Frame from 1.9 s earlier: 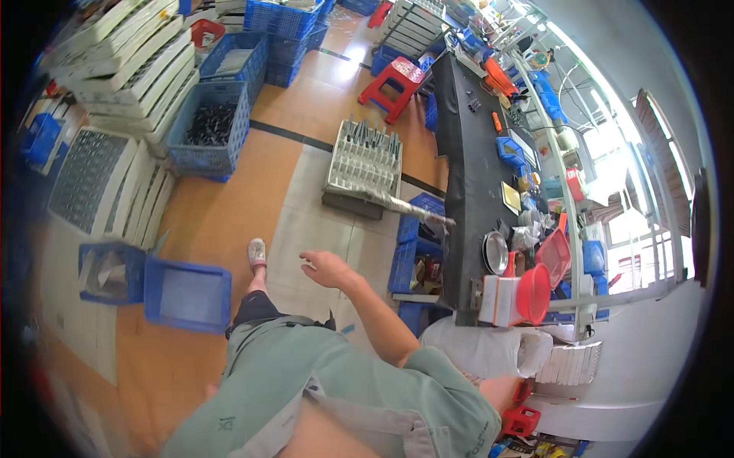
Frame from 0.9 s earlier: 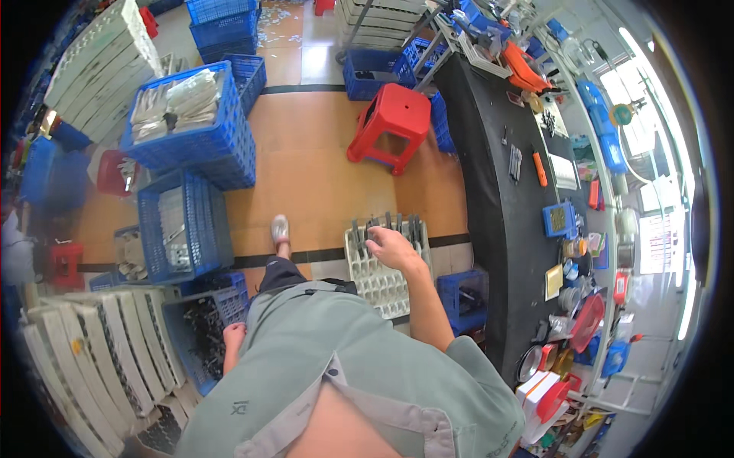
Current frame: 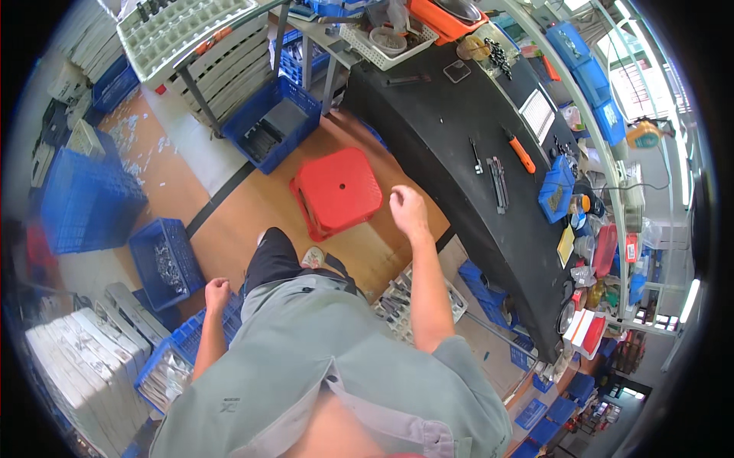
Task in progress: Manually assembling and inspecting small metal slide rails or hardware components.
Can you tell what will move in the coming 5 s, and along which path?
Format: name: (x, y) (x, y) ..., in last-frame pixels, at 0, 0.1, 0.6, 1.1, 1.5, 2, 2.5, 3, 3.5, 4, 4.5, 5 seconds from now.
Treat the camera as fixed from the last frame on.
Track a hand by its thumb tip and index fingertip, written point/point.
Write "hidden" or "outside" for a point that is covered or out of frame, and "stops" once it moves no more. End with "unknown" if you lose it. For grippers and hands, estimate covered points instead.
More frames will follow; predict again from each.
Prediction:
bunch of gray metal handle plates: (259, 140) (259, 140) (259, 140) (259, 140) (259, 140) (274, 142) (275, 147) (269, 141) (269, 147) (263, 143) (371, 112) (473, 110)
left hand: (226, 281)/(227, 279) (226, 266)/(228, 265) (306, 135)/(308, 137) (287, 173)/(287, 176) (272, 151)/(271, 159) (282, 141)/(273, 148) (283, 149)/(269, 145) (277, 140)/(270, 147) (271, 144)/(263, 152) (271, 142)/(266, 148) (367, 133)/(362, 129) (461, 116)/(459, 108)
right hand: (395, 194)/(395, 190) (404, 165)/(405, 162) (419, 129)/(422, 128) (431, 135)/(435, 132) (454, 126)/(457, 127) (456, 130)/(465, 131) (459, 137)/(470, 137) (462, 147)/(474, 145) (468, 154)/(480, 149) (476, 126)/(483, 127) (422, 121)/(428, 121) (400, 119)/(406, 118)

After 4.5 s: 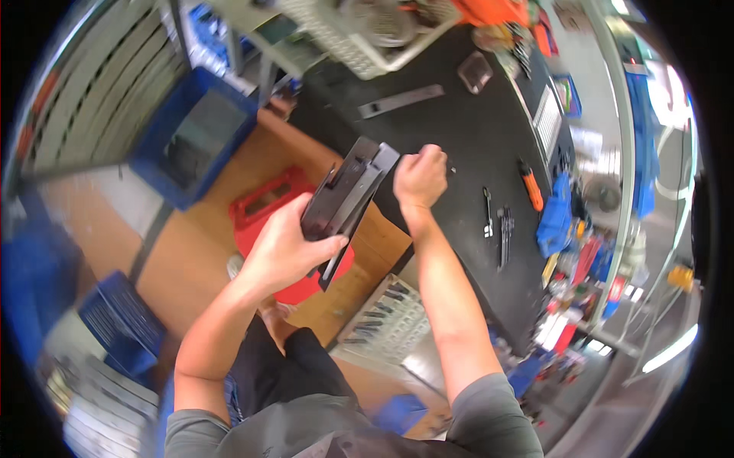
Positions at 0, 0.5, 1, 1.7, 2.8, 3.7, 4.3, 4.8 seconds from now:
dark metal handle plate with logo: (401, 101) (401, 101) (401, 101) (401, 101) (401, 101) (416, 131) (427, 109) (427, 109)
bunch of gray metal handle plates: (347, 204) (486, 134) (484, 143) stops
thin metal latch bar: (487, 212) (487, 212) (487, 212) (487, 212) (487, 212) (487, 212) (479, 208) (474, 198)
left hand: (340, 238)/(327, 217) (469, 141)/(464, 124) (473, 116)/(465, 98) (395, 141)/(388, 149) (424, 174)/(421, 171) (400, 118)/(401, 133) (414, 138)/(421, 132) (456, 195)/(468, 194)
right hand: (414, 153)/(423, 152) (380, 151)/(390, 148) (362, 157)/(365, 154) (362, 165)/(367, 161) (324, 220)/(325, 217) (368, 219)/(374, 210) (474, 231)/(485, 227) (467, 228)/(472, 227)

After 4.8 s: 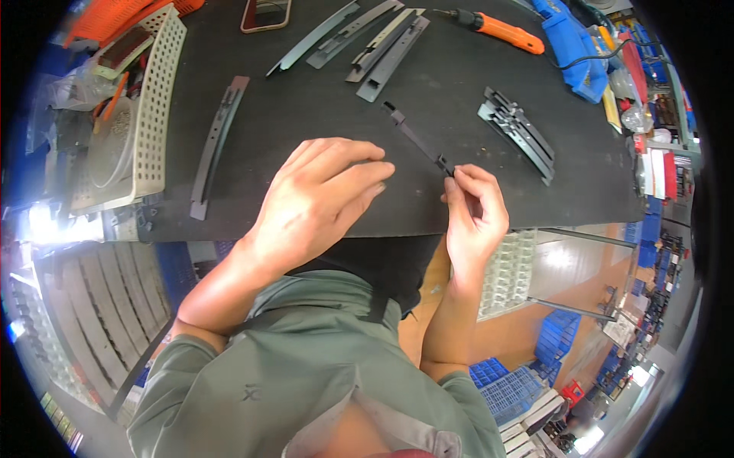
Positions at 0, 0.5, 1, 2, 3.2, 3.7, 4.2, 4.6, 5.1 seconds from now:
gray slotted metal handle plate: (311, 38) (311, 38) (311, 38) (311, 38) (311, 38) (311, 38) (327, 23) (352, 169) (337, 197)
thin metal latch bar: (420, 141) (394, 199) (420, 209) (436, 202) (408, 164) (426, 168) (441, 157) (495, 165) (471, 146)
left hand: (365, 185)/(379, 168) (358, 204)/(371, 173) (388, 210)/(408, 182) (471, 148)/(468, 135) (366, 169)/(370, 157) (332, 159)/(331, 146) (311, 41)/(300, 36) (306, 187)/(307, 171) (324, 154)/(328, 141)
right hand: (451, 182)/(457, 177) (404, 215)/(421, 194) (417, 226)/(434, 213) (426, 216)/(445, 207) (414, 202)/(430, 196) (442, 211)/(456, 197) (462, 197)/(468, 184) (507, 210)/(515, 196) (496, 191)/(499, 178)

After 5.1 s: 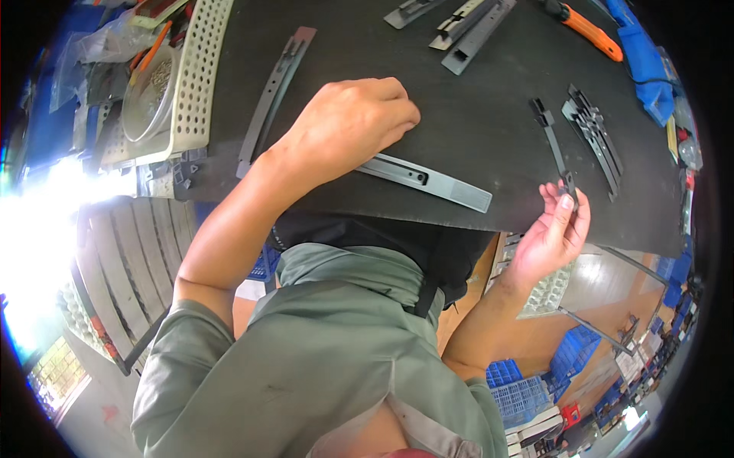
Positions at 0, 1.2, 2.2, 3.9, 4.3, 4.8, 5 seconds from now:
gray slotted metal handle plate: (411, 176) (412, 179) (426, 127) (477, 203) (502, 219) (505, 225) (475, 234)
thin metal latch bar: (555, 149) (518, 146) (551, 220) (532, 232) (565, 242) hidden hidden
left hand: (402, 127)/(408, 113) (381, 185)/(398, 176) (380, 126)/(393, 122) (423, 198)/(471, 191) (444, 216)/(507, 216) (454, 231)/(466, 214) (430, 241)/(443, 221)
right hand: (569, 201)/(573, 187) (533, 185)/(543, 174) (567, 253)/(579, 243) (510, 234)/(524, 215) (544, 246)/(556, 224) (539, 258)/(549, 230) (522, 282)/(540, 252)

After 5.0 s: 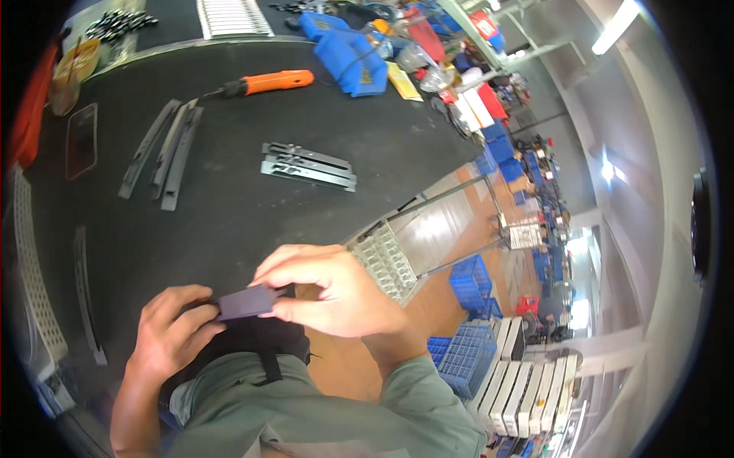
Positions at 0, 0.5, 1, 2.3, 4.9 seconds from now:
gray slotted metal handle plate: (235, 306) (228, 295) (234, 257) hidden (269, 234)
left hand: (223, 329)/(211, 313) (206, 326)/(196, 314) (224, 324)/(216, 298) (107, 294)/(86, 292) unknown
right hand: (276, 311)/(266, 287) (261, 299)/(255, 267) (238, 275)/(222, 256) (191, 264)/(185, 251) (161, 341)/(158, 335)

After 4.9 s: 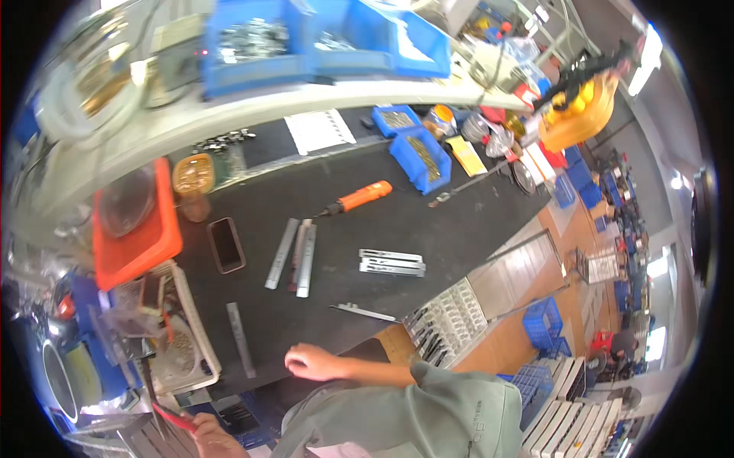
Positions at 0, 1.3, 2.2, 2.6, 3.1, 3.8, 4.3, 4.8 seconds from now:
dark metal handle plate with logo: (241, 340) (241, 340) (241, 340) (271, 340) (337, 338) (358, 364) (352, 363) (352, 362)
gray slotted metal handle plate: (367, 313) (367, 313) (361, 311) (375, 290) (376, 296) stops
red utility knife: (172, 417) (248, 342) (232, 329) (251, 329) (291, 339) (316, 359) (318, 345) (276, 366)
left hand: (128, 371)/(125, 354) (260, 355)/(254, 337) (240, 341)/(231, 341) (268, 342)/(263, 341) (305, 348)/(298, 342) (307, 371)/(303, 354) (319, 351)/(317, 343) (325, 350)/(323, 346)
right hand: (291, 369)/(289, 365) (363, 354)/(356, 348) (369, 314)/(376, 301) (381, 295)/(384, 285) (336, 330)/(327, 335) (361, 354)/(362, 376) (352, 352)/(344, 358) (352, 356)/(349, 362)

